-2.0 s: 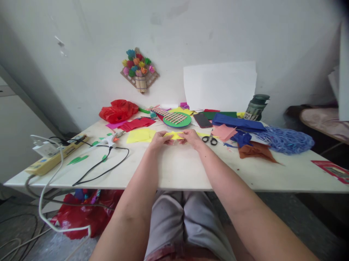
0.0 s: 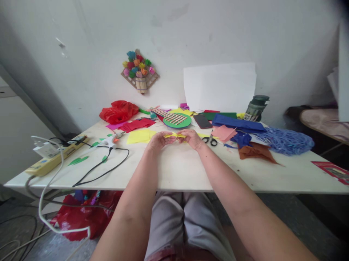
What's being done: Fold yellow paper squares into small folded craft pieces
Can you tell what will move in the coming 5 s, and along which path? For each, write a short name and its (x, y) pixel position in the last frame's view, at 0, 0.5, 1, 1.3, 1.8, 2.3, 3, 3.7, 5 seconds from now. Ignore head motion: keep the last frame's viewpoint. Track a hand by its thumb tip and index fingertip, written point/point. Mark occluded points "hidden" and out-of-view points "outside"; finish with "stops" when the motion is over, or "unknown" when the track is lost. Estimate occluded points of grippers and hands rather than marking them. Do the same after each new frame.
left hand: (166, 135)/(171, 134) (168, 138)/(171, 134) (173, 136)/(172, 137) stops
right hand: (182, 133)/(178, 134) (178, 136)/(177, 133) (177, 138)/(175, 134) (179, 132)/(176, 135) (177, 137)/(180, 140) (183, 131)/(181, 134) (183, 133)/(181, 131) (180, 131)/(181, 135) (175, 137)/(175, 139)

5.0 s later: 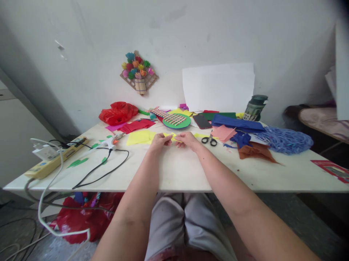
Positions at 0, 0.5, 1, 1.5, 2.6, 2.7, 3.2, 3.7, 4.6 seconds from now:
pleated yellow paper strip: (172, 137) (173, 138) (172, 136) (171, 135) (163, 135) (163, 135) (166, 135) (175, 139) (171, 141)
left hand: (173, 136)/(170, 140) (172, 135)/(170, 141) (171, 132)/(169, 139) (171, 133)/(169, 139) (159, 129)/(158, 134) (159, 129)/(158, 134) (162, 130)/(163, 134) (171, 135)/(169, 138) (157, 137)/(155, 133)
right hand: (174, 138)/(175, 140) (174, 139)/(176, 141) (174, 138)/(175, 140) (175, 139)/(178, 142) (190, 124)/(188, 127) (195, 122)/(193, 124) (206, 121)/(201, 124) (195, 124)/(193, 128) (174, 141)/(171, 140)

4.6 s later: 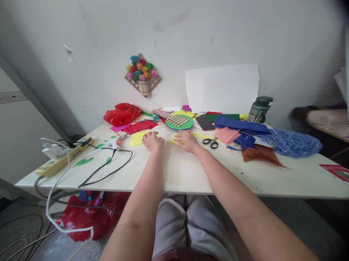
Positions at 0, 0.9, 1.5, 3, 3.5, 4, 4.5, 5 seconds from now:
yellow paper square: (140, 138) (144, 136) (144, 132) (179, 136) (178, 145) (179, 147) stops
left hand: (160, 138)/(158, 134) (151, 142)/(150, 139) (151, 138)/(153, 139) (152, 128)/(156, 127) (173, 136)/(173, 138) (173, 137)/(173, 140) (175, 140)/(175, 140) (173, 139)/(176, 136)
right hand: (177, 143)/(174, 141) (176, 144)/(175, 141) (177, 143)/(175, 140) (186, 130)/(183, 131) (183, 137)/(182, 138) (184, 136)/(181, 137) (183, 139)/(181, 138) (184, 139)/(181, 134)

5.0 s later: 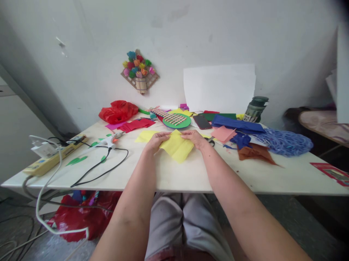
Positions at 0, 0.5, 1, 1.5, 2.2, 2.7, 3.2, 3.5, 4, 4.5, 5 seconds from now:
left hand: (170, 138)/(173, 134) (169, 137)/(172, 136) (171, 138)/(173, 134) (172, 138)/(172, 136) (174, 139)/(173, 139) (172, 136)/(170, 138) (171, 136)/(171, 138) (171, 137)/(168, 140) (171, 137)/(169, 138) (173, 136)/(170, 139) (171, 133)/(170, 136)
right hand: (181, 137)/(178, 133) (184, 136)/(179, 134) (180, 136)/(178, 133) (180, 137)/(180, 136) (178, 139)/(179, 139) (181, 132)/(179, 133) (179, 135)/(179, 135) (179, 136)/(179, 135) (178, 137)/(176, 134) (175, 140)/(175, 137) (174, 142)/(174, 139)

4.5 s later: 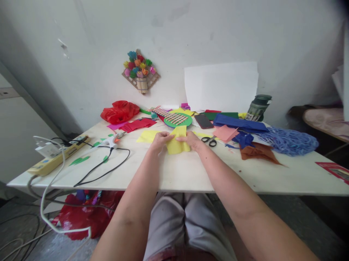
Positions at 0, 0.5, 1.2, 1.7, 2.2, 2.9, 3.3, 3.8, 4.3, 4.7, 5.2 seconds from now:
left hand: (174, 136)/(172, 138) (173, 133)/(172, 136) (173, 133)/(172, 133) stops
right hand: (177, 139)/(176, 137) (176, 142)/(175, 139) (175, 143)/(175, 140) (178, 135)/(177, 135) (178, 134)/(176, 131) (179, 137)/(173, 134) (180, 139)/(173, 135) (179, 133)/(174, 133) (177, 135)/(177, 138) (181, 131)/(178, 134) (179, 137)/(174, 131)

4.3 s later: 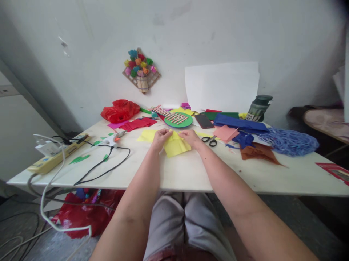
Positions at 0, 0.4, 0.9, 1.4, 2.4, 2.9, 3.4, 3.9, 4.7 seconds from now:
right hand: (177, 134)/(177, 137) (182, 130)/(179, 133) (179, 136)/(175, 130) (180, 136)/(174, 135) (178, 135)/(177, 133) (180, 133)/(179, 136) stops

